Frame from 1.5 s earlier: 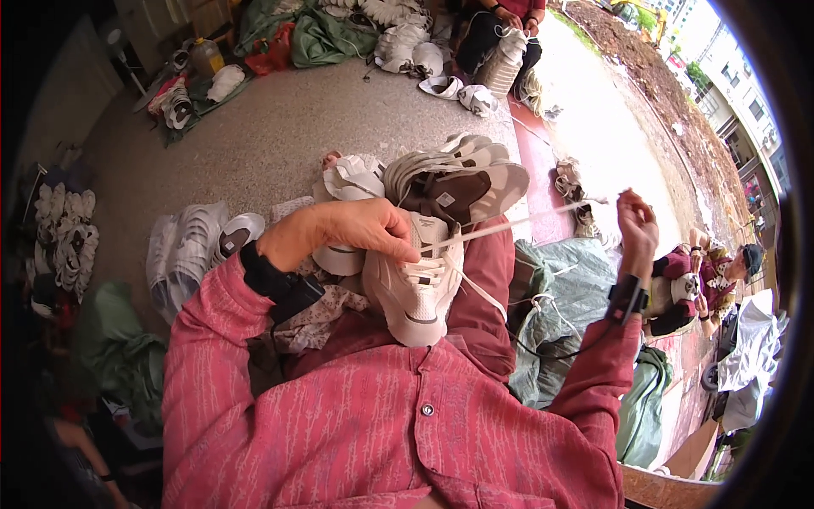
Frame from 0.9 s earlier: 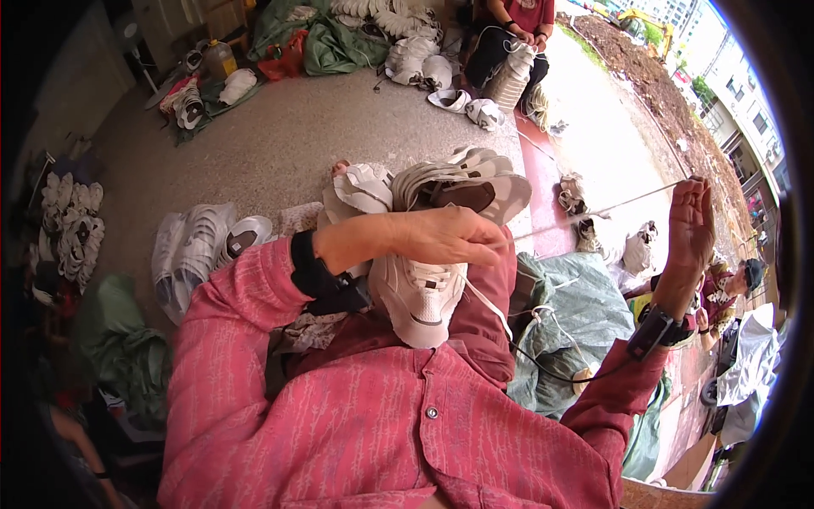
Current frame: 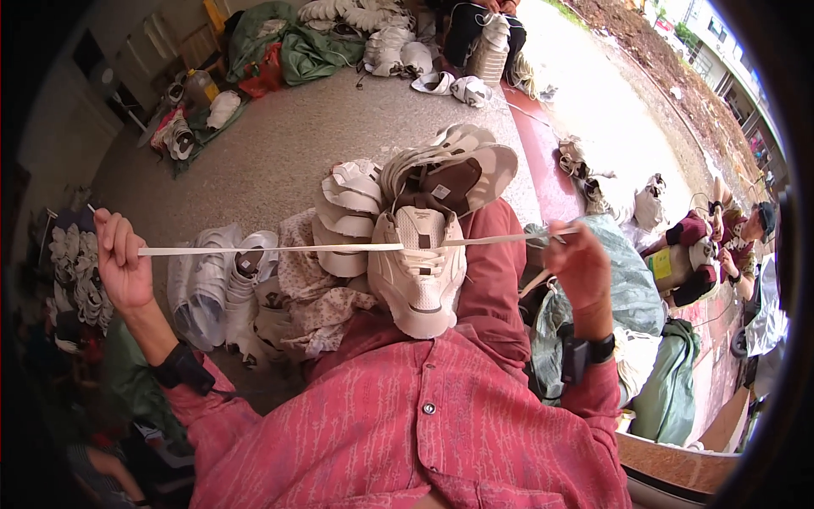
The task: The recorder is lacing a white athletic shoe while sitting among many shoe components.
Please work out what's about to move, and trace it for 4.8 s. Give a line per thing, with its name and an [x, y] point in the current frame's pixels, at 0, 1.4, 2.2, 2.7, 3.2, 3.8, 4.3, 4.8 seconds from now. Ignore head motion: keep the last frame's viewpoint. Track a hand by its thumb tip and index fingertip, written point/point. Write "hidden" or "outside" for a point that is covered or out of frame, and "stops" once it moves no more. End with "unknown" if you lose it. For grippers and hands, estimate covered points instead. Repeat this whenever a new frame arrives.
flat white shoelace: [422, 251] [450, 257] [429, 257] [429, 264] [433, 261] [478, 238] [430, 255] [429, 258]
left hand: [97, 222]/[98, 213] [420, 243]/[414, 238] [417, 240]/[418, 234] [419, 244]/[416, 239] [420, 241]/[417, 233] [427, 214]/[425, 202] [416, 243]/[414, 235] [419, 241]/[422, 229]
right hand: [578, 228]/[563, 243] [591, 265]/[587, 251] [449, 241]/[451, 236] [447, 254]/[445, 243] [445, 242]/[445, 237] [634, 199]/[628, 202] [457, 232]/[453, 222] [442, 248]/[446, 243]

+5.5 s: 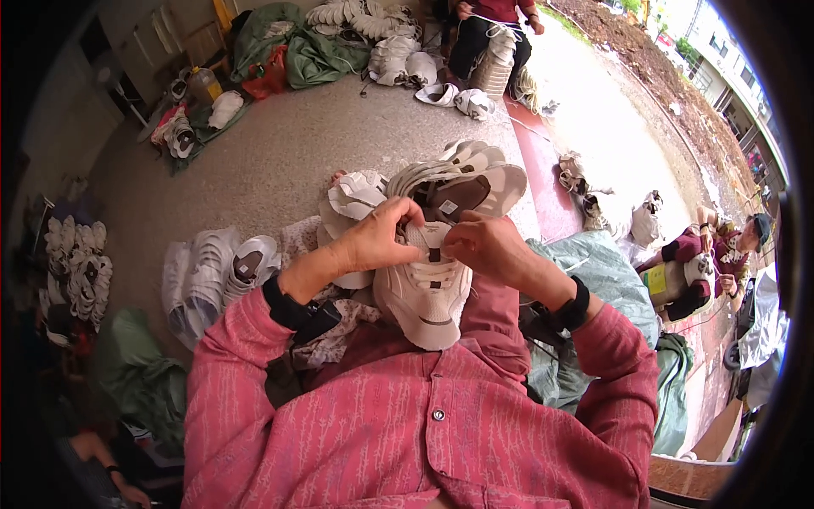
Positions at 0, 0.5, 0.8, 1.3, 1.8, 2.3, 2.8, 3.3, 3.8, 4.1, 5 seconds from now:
flat white shoelace: [432, 267] [431, 271] [431, 270] [440, 265] [443, 259] [442, 259] [438, 266] [432, 270] [432, 271] [429, 273] [415, 263]
left hand: [416, 256]/[420, 225] [413, 264]/[408, 256] [411, 260]/[405, 253] [425, 256]/[431, 219] [423, 262]/[433, 224] [422, 261]/[435, 225] [422, 262]/[433, 228] [419, 264]/[434, 229] [415, 264]/[414, 253] [411, 263]/[407, 257] [354, 256]/[347, 231]
right hand: [452, 252]/[450, 246] [445, 257]/[446, 253] [458, 271]/[455, 258] [472, 260]/[467, 246] [456, 267]/[453, 257] [454, 267]/[450, 259] [445, 266]/[443, 260] [445, 261]/[445, 259] [447, 261]/[445, 257] [444, 267]/[444, 258] [464, 260]/[458, 249]

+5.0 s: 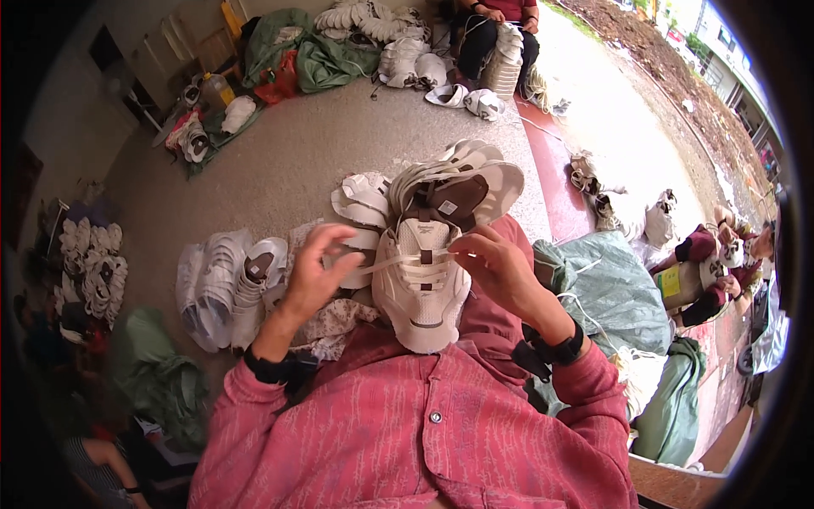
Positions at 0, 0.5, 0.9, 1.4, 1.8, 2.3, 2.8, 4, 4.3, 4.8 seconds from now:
flat white shoelace: [413, 263] [426, 268] [418, 262] [419, 261] [416, 263] [426, 264] [441, 262] [467, 262] [469, 262] [458, 267]
left hand: [355, 255]/[348, 231] [411, 256]/[402, 249] [401, 225]/[399, 223] [407, 213]/[420, 209] [405, 217]/[413, 217] [410, 250]/[415, 225] [416, 248]/[410, 252] [445, 240]/[445, 235] [443, 246]/[444, 242] [446, 255]/[449, 249]
right hand: [462, 261]/[457, 250] [456, 248]/[451, 238] [450, 231]/[449, 218] [425, 226]/[433, 222] [428, 238]/[428, 225] [443, 227]/[443, 213] [479, 255]/[468, 263] [599, 287]/[590, 281] [598, 296]/[593, 291] [521, 262]/[513, 260]

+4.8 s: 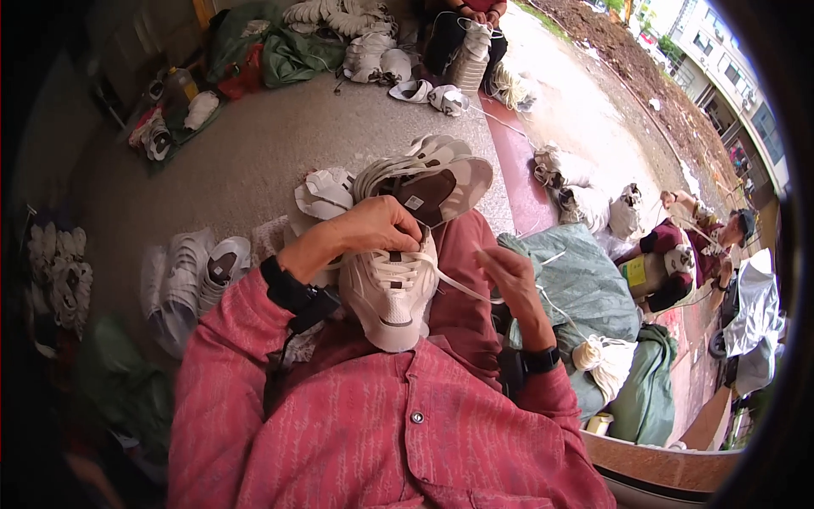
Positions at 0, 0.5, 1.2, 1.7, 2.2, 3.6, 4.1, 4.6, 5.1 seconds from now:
flat white shoelace: [422, 263] [412, 266] [408, 271] [413, 269] [383, 257] [396, 263] [406, 264] [406, 262] [396, 260]
left hand: [410, 251]/[412, 245] [403, 256]/[406, 249] [398, 255]/[400, 248] [402, 251]/[402, 248] [366, 167]/[363, 162] [407, 230]/[403, 224] [402, 232]/[411, 221] [407, 237]/[402, 234] [397, 199]/[396, 195]
right hand: [486, 256]/[477, 254] [434, 259]/[426, 265] [416, 258]/[416, 225] [414, 260]/[412, 238] [408, 251]/[401, 235] [424, 244]/[416, 236] [448, 257]/[435, 250] [437, 252]/[441, 275] [440, 259]/[434, 250]

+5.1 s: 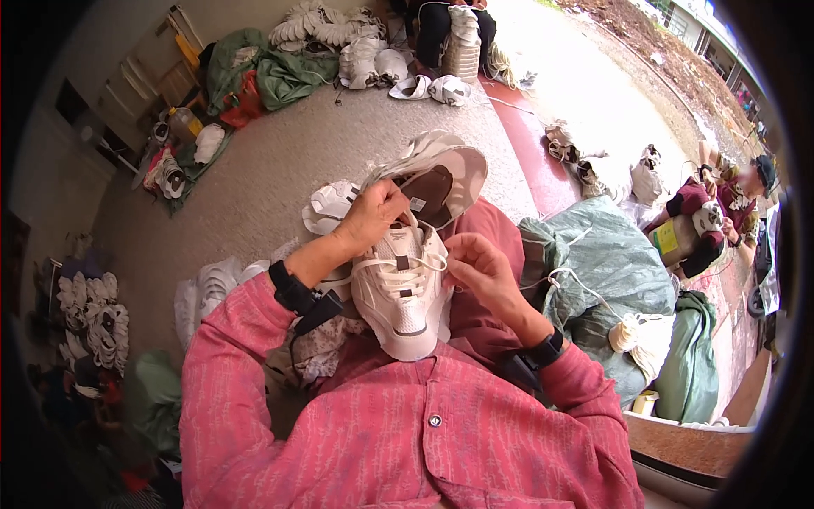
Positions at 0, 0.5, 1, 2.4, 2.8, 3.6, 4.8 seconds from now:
flat white shoelace: [410, 265] [413, 270] [422, 269] [414, 266] [411, 271] [407, 266] [390, 264]
left hand: [402, 203]/[402, 198] [416, 256]/[419, 246] [424, 256]/[422, 248] [417, 232]/[415, 225] [417, 257]/[415, 248] [415, 250]/[401, 250] [346, 281]/[368, 240]
right hand: [452, 259]/[445, 250] [442, 268]/[441, 258] [453, 262]/[462, 264] [443, 264]/[451, 260] [435, 265]/[448, 260] [429, 242]/[426, 236] [437, 225]/[426, 231]

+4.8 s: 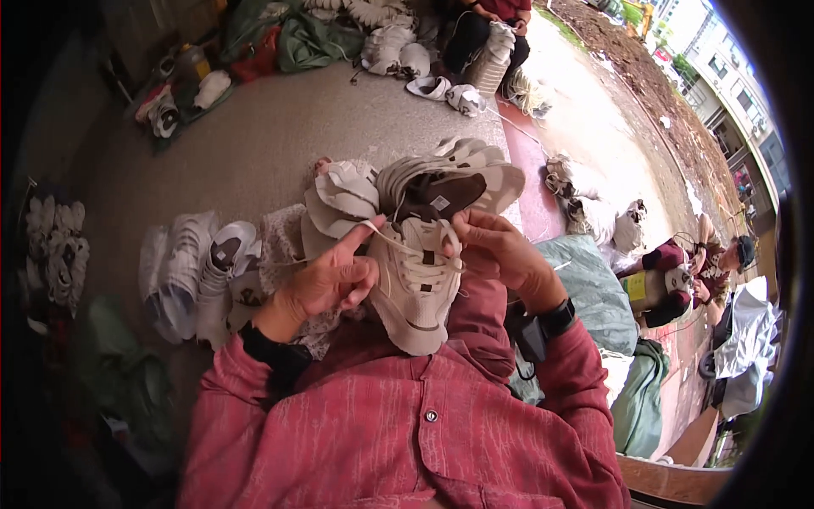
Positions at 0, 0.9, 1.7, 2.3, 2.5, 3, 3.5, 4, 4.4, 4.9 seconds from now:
flat white shoelace: [407, 255] [376, 249] [384, 258] [414, 271] [414, 272] [399, 269] [402, 267] [416, 270] [420, 251] [425, 250]
left hand: [365, 264]/[382, 225] [178, 222]/[193, 202] [320, 212]/[332, 219] [389, 251]/[379, 255] [395, 250]/[383, 253] [392, 252]/[398, 226] [400, 258]/[402, 236] [414, 259]/[403, 257] [405, 269]/[399, 259] [403, 267]/[400, 248]
right hand: [463, 227]/[450, 230] [509, 244]/[507, 237] [416, 265]/[423, 257] [416, 250]/[409, 243] [416, 251]/[409, 241] [417, 254]/[410, 246] [427, 226]/[427, 223] [449, 186]/[437, 197] [508, 183]/[498, 186] [514, 183]/[508, 184]

